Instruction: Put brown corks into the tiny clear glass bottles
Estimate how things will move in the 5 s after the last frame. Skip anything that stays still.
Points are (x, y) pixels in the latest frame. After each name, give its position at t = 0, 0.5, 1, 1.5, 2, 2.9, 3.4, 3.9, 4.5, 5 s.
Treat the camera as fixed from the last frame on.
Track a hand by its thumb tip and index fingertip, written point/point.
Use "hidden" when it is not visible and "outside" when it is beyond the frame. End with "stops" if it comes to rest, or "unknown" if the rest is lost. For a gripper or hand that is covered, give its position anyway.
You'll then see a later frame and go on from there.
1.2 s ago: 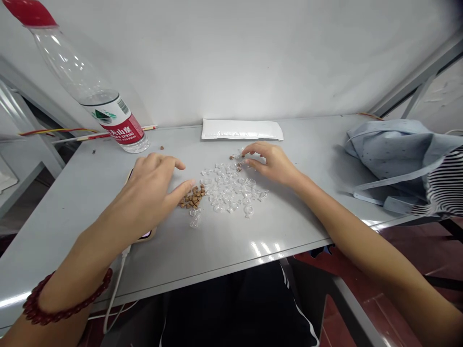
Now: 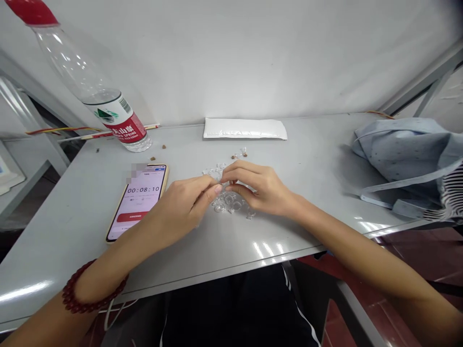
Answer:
tiny clear glass bottle: (226, 184) (238, 172) hidden hidden hidden hidden hidden hidden hidden hidden
tiny clear glass bottle: hidden hidden (237, 167) (233, 168) (235, 177) (240, 159) hidden hidden hidden hidden
tiny clear glass bottle: hidden hidden hidden hidden hidden hidden hidden (236, 163) (220, 182) (222, 183)
left hand: (219, 186)/(205, 206) (202, 195)/(188, 207) (204, 188)/(195, 202) (216, 190)/(217, 190) (212, 197)/(199, 213) (211, 188)/(199, 198) (211, 188)/(201, 202) (201, 183)/(192, 190) (215, 188)/(213, 198) (221, 184)/(219, 196)
right hand: (233, 181)/(224, 188) (236, 178)/(235, 172) (241, 172)/(239, 169) (235, 169)/(228, 166) (230, 180)/(231, 178) (242, 158)/(238, 161) (237, 173)/(230, 177) (241, 164)/(231, 162) (219, 187)/(218, 185) (222, 183)/(220, 188)

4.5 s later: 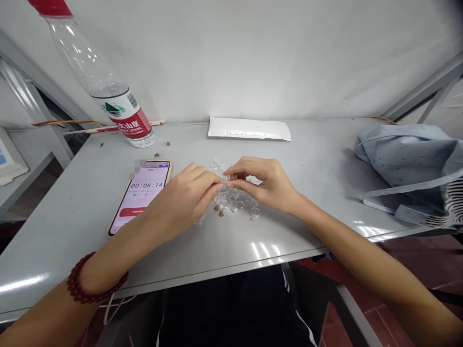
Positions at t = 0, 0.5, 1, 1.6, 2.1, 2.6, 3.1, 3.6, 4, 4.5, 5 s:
tiny clear glass bottle: (226, 180) (228, 181) (226, 188) (235, 177) hidden hidden hidden hidden hidden hidden hidden
tiny clear glass bottle: hidden hidden hidden hidden hidden (222, 196) (228, 189) (234, 194) (247, 169) (258, 157) hidden
small brown cork: hidden hidden hidden hidden hidden (218, 199) (224, 191) (231, 195) (243, 168) (255, 155) hidden
small brown cork: (221, 213) (221, 213) (221, 213) (221, 213) (221, 213) (221, 213) (221, 213) (221, 213) (221, 213) (230, 211) (232, 208)
left hand: (221, 186)/(217, 196) (227, 182)/(224, 195) (217, 189)/(213, 200) (199, 193)/(197, 198) (210, 209)/(205, 211) (218, 209)/(209, 210) (220, 193)/(218, 198) (232, 191)/(219, 202) (223, 184)/(206, 196) (232, 213)/(229, 216) (227, 204)/(227, 213)
right hand: (225, 185)/(224, 183) (228, 182)/(225, 186) (224, 192)/(223, 191) (234, 184)/(230, 177) (222, 210)/(222, 208) (230, 199)/(222, 201) (232, 189)/(224, 191) (234, 195)/(228, 196) (246, 171)/(243, 168) (259, 155)/(256, 157) (248, 164)/(241, 164)

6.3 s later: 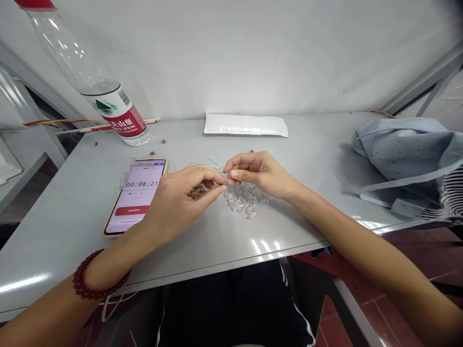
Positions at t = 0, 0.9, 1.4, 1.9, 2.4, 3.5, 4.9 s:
small brown cork: (226, 183) (235, 177) (240, 174) stops
tiny clear glass bottle: (230, 178) (241, 177) (246, 177) stops
tiny clear glass bottle: hidden hidden (198, 233) (205, 213) (213, 207) (216, 203) (242, 158)
small brown cork: hidden (192, 199) (197, 201) (202, 202) (207, 203) (214, 202) hidden
left hand: (222, 185)/(223, 187) (186, 199)/(189, 204) unknown
right hand: (227, 174)/(224, 176) (238, 166)/(231, 161) (206, 223)/(204, 229) (213, 214)/(206, 216) (211, 209)/(213, 209) (204, 207)/(216, 205) (243, 158)/(238, 161)

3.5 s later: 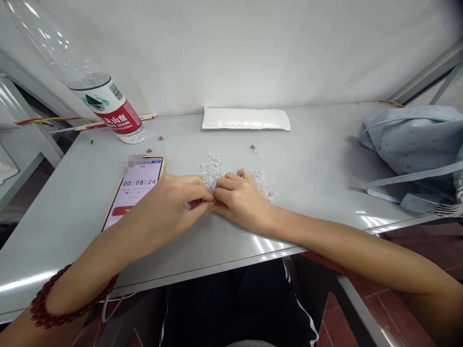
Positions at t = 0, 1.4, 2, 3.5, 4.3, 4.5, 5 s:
tiny clear glass bottle: (216, 200) (242, 153) (236, 167) stops
small brown cork: (213, 200) hidden (231, 160) stops
tiny clear glass bottle: hidden hidden (210, 195) (214, 185) (220, 192) (221, 174) (240, 153)
small brown cork: hidden hidden (201, 202) (207, 184) (213, 191) (217, 171) (235, 154)
left hand: (208, 199)/(208, 214) (192, 190)/(191, 195) (194, 206)/(195, 210) (203, 186)/(207, 189) (217, 187)/(211, 188) (201, 185)/(204, 191) (197, 194)/(197, 200)
right hand: (203, 205)/(216, 203) (243, 154)/(238, 157) (215, 195)/(212, 201) (218, 187)/(215, 188) (226, 188)/(222, 188) (227, 177)/(224, 178) (230, 194)/(237, 194)

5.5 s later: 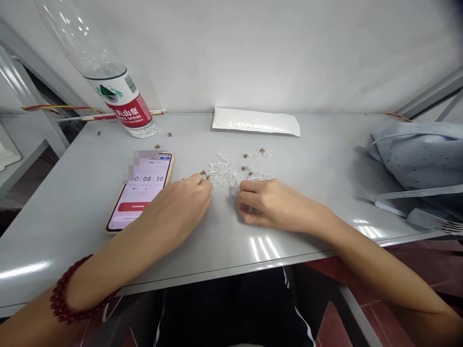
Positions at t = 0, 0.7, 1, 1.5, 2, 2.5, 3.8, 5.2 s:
tiny clear glass bottle: (242, 212) (239, 190) (240, 189) (241, 187) (256, 158) (254, 163) stops
small brown cork: hidden (235, 189) (237, 188) (236, 187) (252, 156) (249, 161) stops
tiny clear glass bottle: hidden hidden hidden hidden (258, 218) (256, 220) (251, 169) (269, 167)
small brown cork: hidden hidden hidden hidden hidden (210, 202) (248, 166) (267, 161)
tiny clear glass bottle: hidden (276, 236) (276, 236) (276, 236) (276, 236) (276, 236) (276, 236) (261, 224)
right hand: (243, 209)/(247, 214) (236, 200)/(229, 194) (234, 202)/(227, 196) (236, 196)/(231, 195) (257, 158)/(253, 160) (261, 223)/(254, 225) (253, 166)/(249, 168) (265, 228)/(275, 230)

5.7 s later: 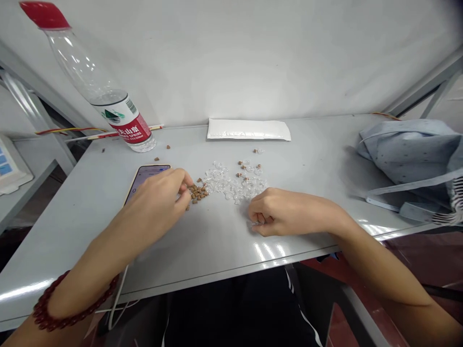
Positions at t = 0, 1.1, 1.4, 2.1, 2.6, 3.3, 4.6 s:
tiny clear glass bottle: (254, 224) (236, 202) (237, 203) (249, 160) (243, 158) (243, 158) hidden
small brown cork: (190, 189) (230, 200) (232, 203) (238, 162) stops
small brown cork: hidden hidden hidden hidden (219, 199) (225, 204) (231, 207)
left hand: (185, 191)/(188, 192) (228, 199)/(228, 205) (230, 201)/(227, 210) (223, 200)/(224, 202) (218, 201)/(219, 205) (222, 205)/(223, 210) (232, 204)/(220, 212)
right hand: (259, 228)/(270, 230) (233, 204)/(227, 208) (231, 206)/(224, 208) (254, 157)/(248, 160) (242, 204)/(231, 206) (228, 202)/(228, 204) (234, 207)/(229, 211)

